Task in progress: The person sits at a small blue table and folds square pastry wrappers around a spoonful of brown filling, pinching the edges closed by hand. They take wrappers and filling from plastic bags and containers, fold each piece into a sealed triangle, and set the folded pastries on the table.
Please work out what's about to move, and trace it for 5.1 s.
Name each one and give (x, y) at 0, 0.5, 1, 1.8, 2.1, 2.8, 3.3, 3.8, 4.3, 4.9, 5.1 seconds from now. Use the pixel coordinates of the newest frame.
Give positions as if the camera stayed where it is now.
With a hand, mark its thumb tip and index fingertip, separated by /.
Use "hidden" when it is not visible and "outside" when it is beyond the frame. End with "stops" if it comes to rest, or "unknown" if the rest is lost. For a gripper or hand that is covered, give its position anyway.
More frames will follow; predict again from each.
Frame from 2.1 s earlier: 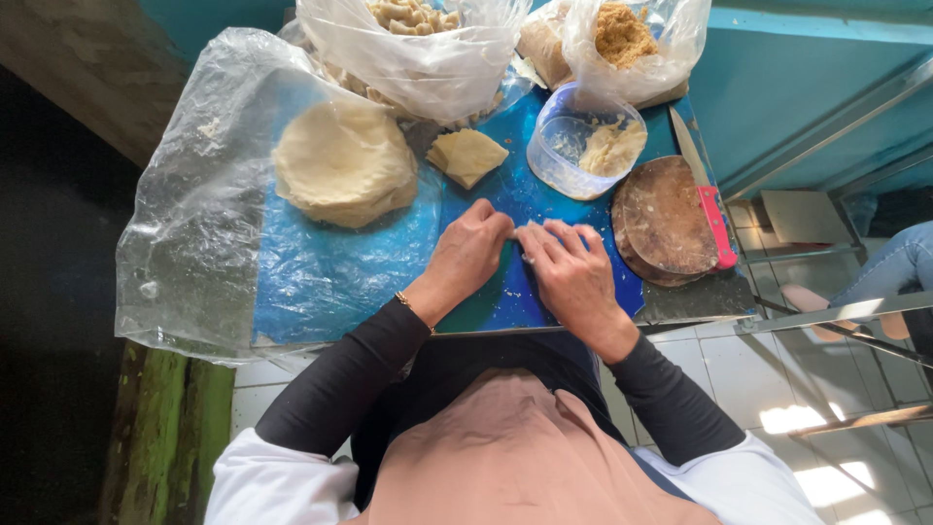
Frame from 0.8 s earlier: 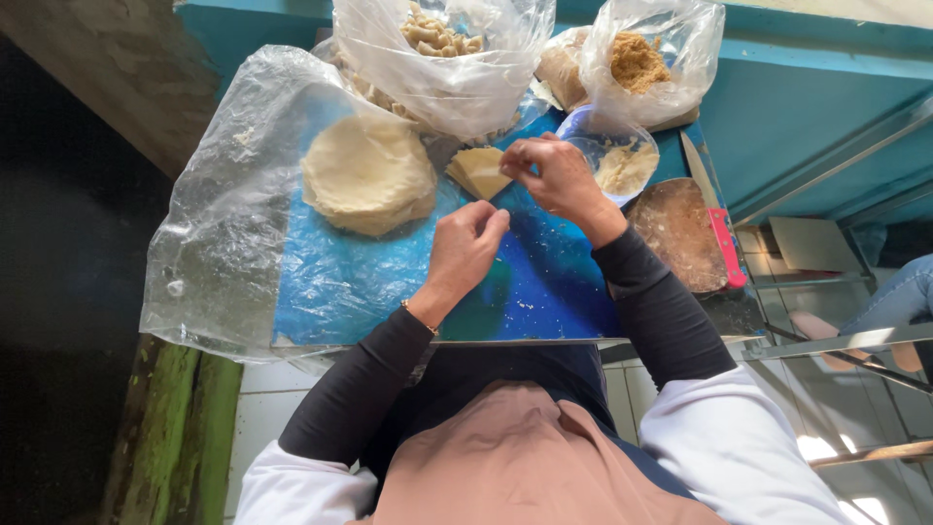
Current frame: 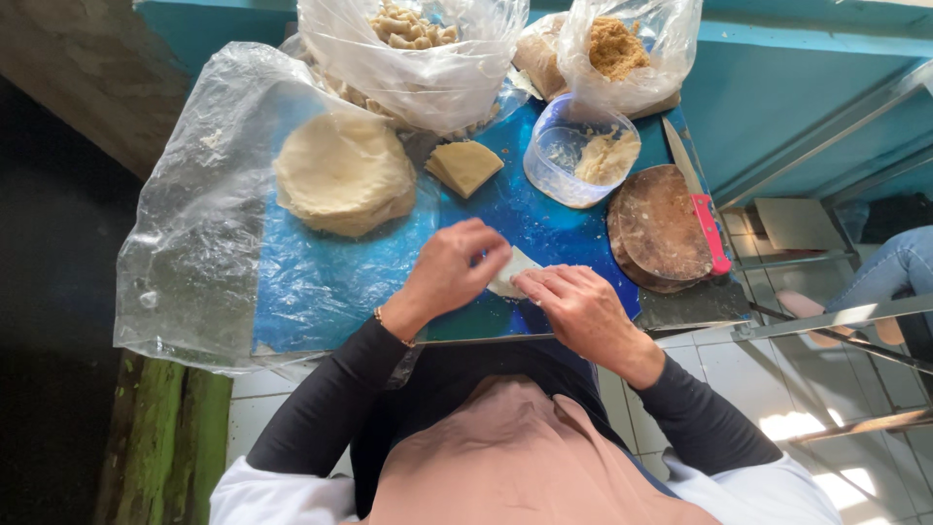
small white plastic spoon: hidden hidden hidden hidden hidden hidden (615, 56) (639, 53) (641, 57) stops
left hand: (505, 254)/(502, 251) (493, 280)/(495, 277) (497, 286)/(492, 285) (498, 288)/(493, 285) (498, 287)/(493, 287) (503, 294)/(494, 293) stops
right hand: (544, 302)/(518, 278) (598, 204)/(593, 187) (591, 226)/(561, 218) (555, 260)/(520, 250) (635, 147)/(622, 126) (608, 87)/(622, 69) (623, 54)/(625, 45) (673, 47)/(672, 54) (673, 59)/(669, 65) stops

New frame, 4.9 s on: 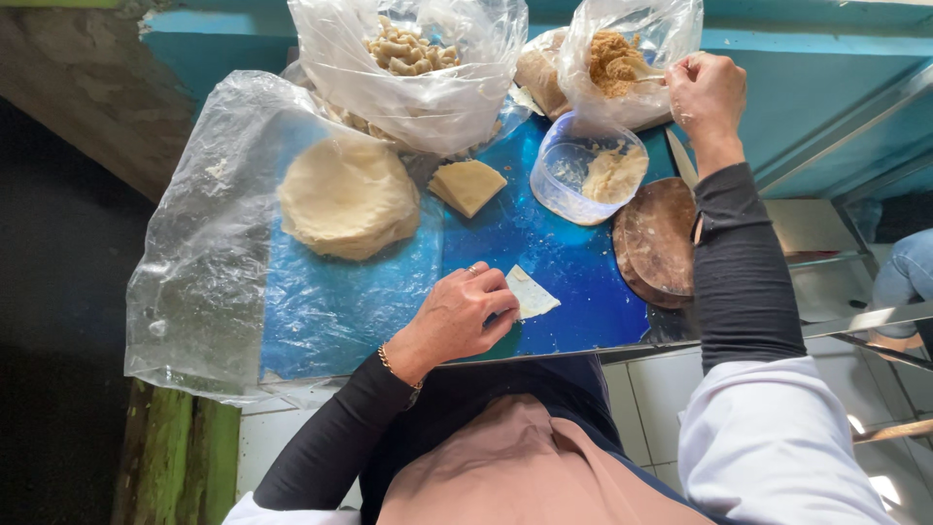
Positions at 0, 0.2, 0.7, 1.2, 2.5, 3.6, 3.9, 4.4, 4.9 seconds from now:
small white plastic spoon: (641, 74) (645, 71) (647, 74) (541, 262) (545, 278) (619, 80) (627, 82) stops
left hand: (511, 316)/(507, 313) (510, 313)/(507, 311) (510, 313)/(507, 311) (492, 284)/(504, 268) (506, 315)/(521, 294) (495, 302)/(484, 293) (493, 298)/(481, 294) (495, 300)/(484, 297) (509, 312)/(504, 295)
right hand: (674, 66)/(674, 71) (676, 70)/(676, 70) (674, 69)/(673, 74) (579, 254)/(576, 252) (577, 273)/(575, 266) (642, 82)/(629, 75) (586, 219)/(590, 214) (540, 302)/(549, 289) (532, 313)/(536, 285)

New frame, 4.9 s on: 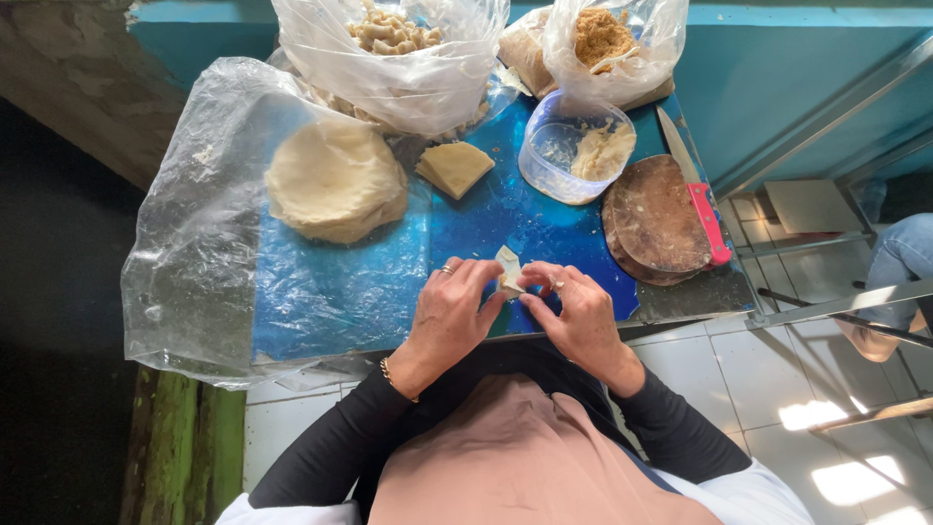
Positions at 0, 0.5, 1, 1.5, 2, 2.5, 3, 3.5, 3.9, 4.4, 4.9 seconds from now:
triangular pastry wrapper: (509, 273) (506, 265) (506, 264) (506, 258) (511, 256) (516, 247) (517, 235) hidden hidden hidden hidden
triangular pastry wrapper: hidden hidden hidden hidden hidden hidden hidden hidden hidden (464, 158) (501, 190)
left hand: (502, 295)/(496, 278) (497, 281)/(494, 280) (499, 264)/(494, 260) (500, 267)/(498, 268) (504, 270)/(500, 262) (505, 253)/(505, 249) (505, 234)/(499, 236) (501, 225)/(496, 242) (514, 235)/(502, 243) (474, 210)/(472, 192) (479, 194)/(477, 171)
right hand: (524, 296)/(528, 268) (510, 293)/(512, 276) (512, 272)/(512, 263) (510, 266)/(517, 259) (518, 254)/(520, 253) (523, 255)/(523, 247) (516, 252)/(512, 220) outside (460, 178)/(465, 167) (473, 146)/(478, 142) (525, 157)/(511, 160)

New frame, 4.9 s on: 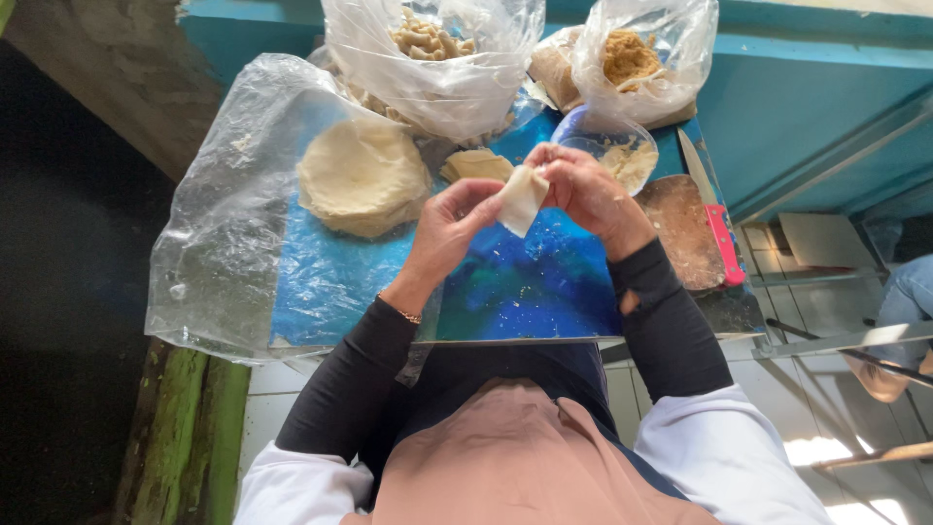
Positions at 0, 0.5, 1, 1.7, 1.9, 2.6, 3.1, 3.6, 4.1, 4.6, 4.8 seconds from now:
triangular pastry wrapper: (520, 198) (529, 259) (526, 256) (528, 271) stops
small white plastic spoon: (640, 80) (640, 80) (640, 80) (640, 80) (640, 80) (640, 80) (640, 80) (636, 83) (637, 75) (655, 74) (589, 176)
left hand: (498, 201)/(497, 179) (520, 250)/(524, 223) (509, 282)/(523, 275) (510, 305)/(520, 298) (514, 305)/(520, 297) (508, 301)/(513, 295) (508, 302)/(514, 296) (512, 308)/(517, 303) (505, 294)/(503, 291) (502, 288)/(507, 280) (491, 266)/(502, 247)
right hand: (545, 169)/(531, 170) (540, 247)/(537, 237) (552, 273)/(543, 266) (607, 213)/(622, 204) (622, 215)/(636, 206) (556, 269)/(525, 248) (577, 273)/(539, 262) (629, 91)/(643, 76) (651, 49)/(644, 54) (684, 66)/(674, 72) (634, 172)/(623, 174)

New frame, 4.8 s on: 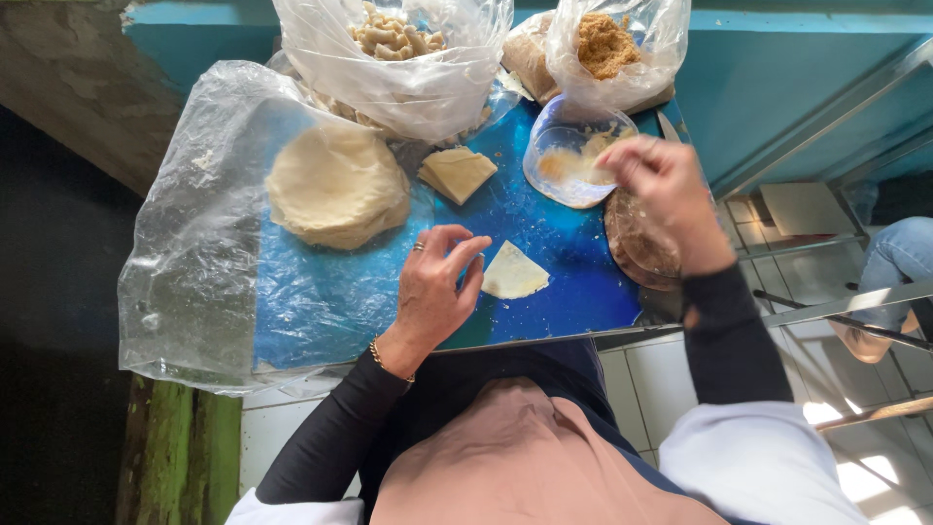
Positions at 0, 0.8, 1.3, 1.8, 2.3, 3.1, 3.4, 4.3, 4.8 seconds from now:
small white plastic spoon: (571, 166) (530, 268) (547, 210) (608, 17) (588, 40) stops
left hand: (479, 265)/(489, 246) (498, 297)/(509, 278) (481, 278)/(481, 267) (490, 286)/(475, 281) (490, 283)/(480, 283) (502, 298)/(501, 288) (497, 278)/(496, 276) (499, 263)/(498, 263) (502, 268)/(499, 263)
right hand: (616, 158)/(605, 161) (568, 280)/(549, 260) (590, 212)/(582, 200) (617, 10)/(636, 1) (535, 280)/(543, 271) (518, 306)/(516, 277) (512, 279)/(513, 270) (514, 265)/(518, 254) (512, 260)/(517, 255)

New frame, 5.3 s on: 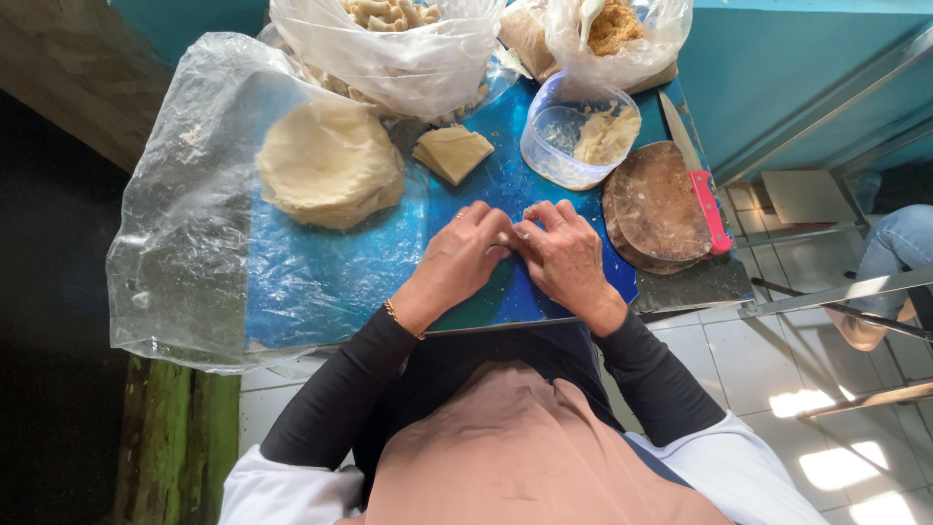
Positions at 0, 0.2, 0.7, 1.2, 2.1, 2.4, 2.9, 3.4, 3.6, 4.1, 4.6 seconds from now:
triangular pastry wrapper: (509, 238) (512, 232) (505, 216) hidden hidden hidden hidden hidden hidden hidden hidden
triangular pastry wrapper: hidden hidden hidden hidden hidden hidden (462, 143) (505, 169) (502, 213) (517, 233) (519, 272)
left hand: (501, 245)/(498, 237) (499, 230)/(502, 228) (497, 207)/(495, 209) (499, 211)/(489, 219) (504, 223)/(497, 223) (502, 222)/(495, 222) (487, 203)/(483, 206) (479, 181)/(482, 173) (517, 228)/(513, 197) (522, 253)/(530, 222) (516, 270)/(544, 267)
right hand: (515, 242)/(516, 234) (518, 246)/(513, 221) (508, 224)/(508, 208) outside (450, 147)/(457, 118) (457, 140)/(460, 125) (481, 129)/(485, 123) (516, 151)/(518, 133) (523, 183)/(510, 169) (538, 230)/(528, 196) (545, 234)/(523, 228)

